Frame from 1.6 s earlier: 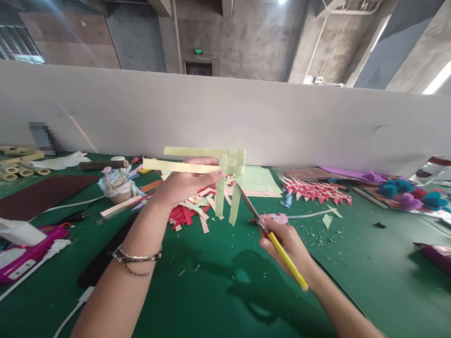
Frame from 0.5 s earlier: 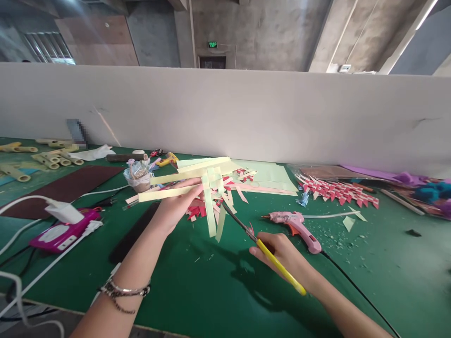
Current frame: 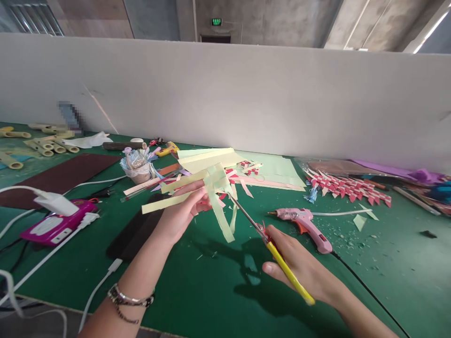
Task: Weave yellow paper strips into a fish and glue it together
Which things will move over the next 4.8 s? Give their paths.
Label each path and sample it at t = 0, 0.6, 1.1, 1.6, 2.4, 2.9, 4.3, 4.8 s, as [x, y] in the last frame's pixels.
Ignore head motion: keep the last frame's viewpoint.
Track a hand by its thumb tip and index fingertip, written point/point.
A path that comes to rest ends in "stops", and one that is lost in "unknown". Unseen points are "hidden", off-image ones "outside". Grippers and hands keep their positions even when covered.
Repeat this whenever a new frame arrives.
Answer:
woven yellow paper fish: [216, 179] [227, 185] [224, 183] [217, 180] [264, 233] [258, 248] [260, 255] [269, 240]
scissors with red and yellow handles: [264, 237] [263, 244] [263, 245] [260, 241] [293, 221] [281, 225] [281, 227] [297, 221]
left hand: [210, 189]/[212, 187] [217, 197]/[220, 193] [216, 194]/[219, 190] [210, 190]/[211, 185] [245, 237]/[259, 233] [252, 238]/[252, 230] [244, 236]/[241, 242] [255, 248]/[255, 238]
right hand: [262, 262]/[269, 252] [257, 267]/[277, 258] [258, 268]/[276, 261] [256, 260]/[277, 259] [272, 237]/[265, 234] [261, 246]/[258, 242] [262, 249]/[261, 248] [275, 235]/[271, 234]

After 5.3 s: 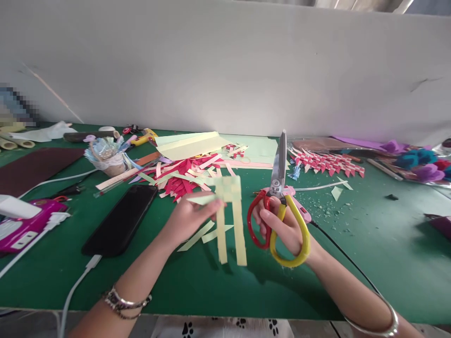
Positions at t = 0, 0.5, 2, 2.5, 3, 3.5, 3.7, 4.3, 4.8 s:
woven yellow paper fish: [228, 191] [190, 165] [193, 167] [178, 161] [188, 167] [192, 168] [192, 169] [190, 167] [184, 165]
scissors with red and yellow handles: [277, 192] [253, 223] [252, 224] [253, 214] [251, 217] [249, 219] [249, 221] [251, 220] [251, 216]
left hand: [223, 201]/[222, 210] [183, 179]/[190, 189] [190, 182]/[191, 190] [177, 175]/[181, 179] [188, 181]/[194, 183] [193, 183]/[196, 195] [193, 183]/[195, 197] [190, 181]/[195, 187] [181, 178]/[188, 183]
right hand: [258, 211]/[264, 221] [241, 241]/[267, 232] [242, 243]/[269, 234] [244, 233]/[270, 231] [239, 242]/[256, 227] [240, 233]/[263, 231] [239, 233]/[263, 231] [241, 231]/[266, 232] [242, 240]/[256, 224]

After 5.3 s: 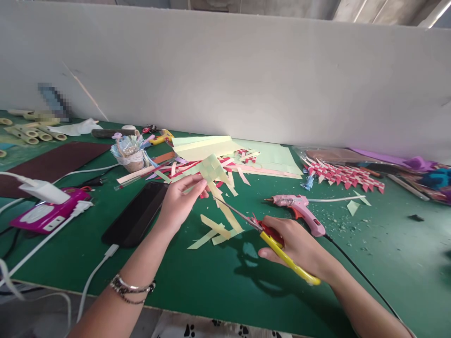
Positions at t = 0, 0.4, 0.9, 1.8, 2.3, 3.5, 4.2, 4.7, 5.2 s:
woven yellow paper fish: [211, 170] [216, 174] [220, 175] [217, 174] [209, 168] [265, 230] [291, 222] [292, 220] [286, 231]
scissors with red and yellow handles: [259, 229] [261, 230] [264, 230] [266, 227] [264, 229] [272, 250] stops
pile of red and pale paper scraps: [185, 172] [185, 172] [185, 172] [185, 172] [185, 172] [185, 172] [185, 172] [185, 172] [201, 168]
yellow paper strip offcut: [204, 238] [204, 238] [204, 238] [204, 238] [204, 238] hidden [216, 230] hidden hidden
left hand: [206, 182]/[209, 185] [210, 184]/[213, 190] [208, 184]/[216, 193] [208, 185]/[210, 192] [199, 180]/[202, 189] [239, 243]/[231, 248] [216, 232]/[215, 230] [197, 202]/[198, 196] [251, 196]/[254, 181]
right hand: [254, 252]/[273, 242] [256, 250]/[276, 242] [260, 251]/[281, 243] [261, 241]/[284, 243] [259, 240]/[283, 240] [265, 230]/[261, 241] [293, 223]/[279, 222] [295, 220]/[281, 222] [288, 230]/[280, 245]

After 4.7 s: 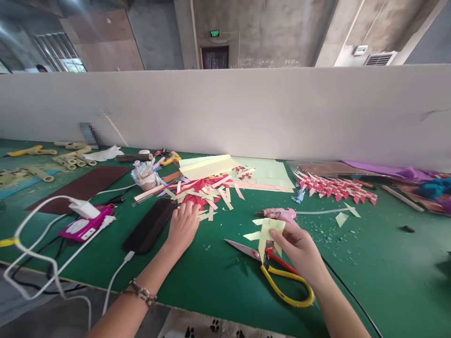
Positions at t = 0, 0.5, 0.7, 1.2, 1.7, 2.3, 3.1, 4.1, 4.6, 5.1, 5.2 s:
woven yellow paper fish: [270, 230] [264, 239] [269, 233] [229, 205] [221, 206] [221, 206] [221, 206] [216, 198] [218, 202] [232, 205] [232, 204]
pink hot glue gun: [286, 215] [286, 215] [286, 215] [286, 215] [286, 215] [286, 215] [286, 215] [286, 215] [286, 216] [303, 202] [302, 202]
left hand: [198, 215]/[199, 210] [246, 210]/[249, 196] [235, 207]/[236, 195] [229, 205]/[231, 208] [221, 204]/[221, 208] [221, 203]/[220, 207] [218, 204]/[218, 207] [216, 198]/[211, 203] [218, 201]/[213, 208] [233, 224]/[236, 213] [228, 222]/[233, 210]
right hand: [270, 230]/[264, 232] [264, 238]/[260, 251] [271, 233]/[267, 244] [233, 206]/[235, 215] [241, 169]/[243, 167] [246, 173]/[248, 171] [233, 166]/[234, 165] [271, 170]/[276, 172] [287, 229]/[294, 231] [302, 216]/[306, 218] [302, 216]/[306, 218]

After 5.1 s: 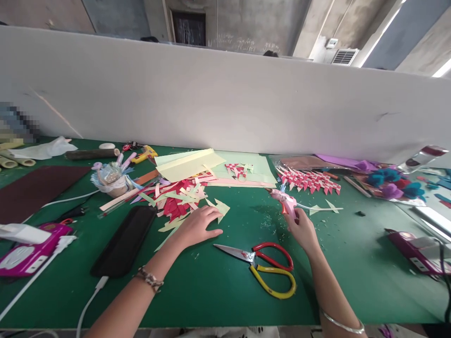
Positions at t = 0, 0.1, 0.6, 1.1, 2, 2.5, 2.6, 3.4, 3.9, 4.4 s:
woven yellow paper fish: [220, 209] [220, 209] [228, 207] [229, 208] [235, 214] [236, 214] [235, 214] stops
pink hot glue gun: [286, 200] [285, 200] [283, 200] [281, 203] [259, 200] [259, 201] [258, 201] [259, 200] [287, 198] [287, 204]
left hand: [222, 229]/[224, 217] [217, 229]/[220, 214] [236, 239]/[231, 213] [229, 236]/[230, 215] [232, 231]/[236, 221] [233, 233]/[236, 221] [233, 233]/[236, 221] [233, 233]/[237, 221] [227, 211]/[229, 205] [189, 176]/[188, 171]
right hand: [285, 214]/[288, 214] [285, 214]/[288, 214] [283, 215]/[285, 215] [282, 216]/[284, 213] [257, 211]/[266, 210] [260, 213]/[266, 214] [260, 213]/[266, 214] [262, 213]/[265, 212] [280, 207]/[289, 213] [282, 211]/[289, 214]

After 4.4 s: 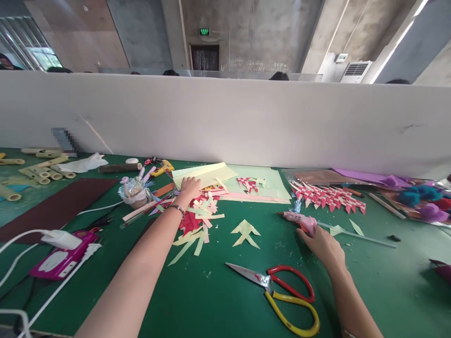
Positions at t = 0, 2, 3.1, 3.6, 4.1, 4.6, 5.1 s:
folded yellow paper sheet: [202, 175] [189, 211] stops

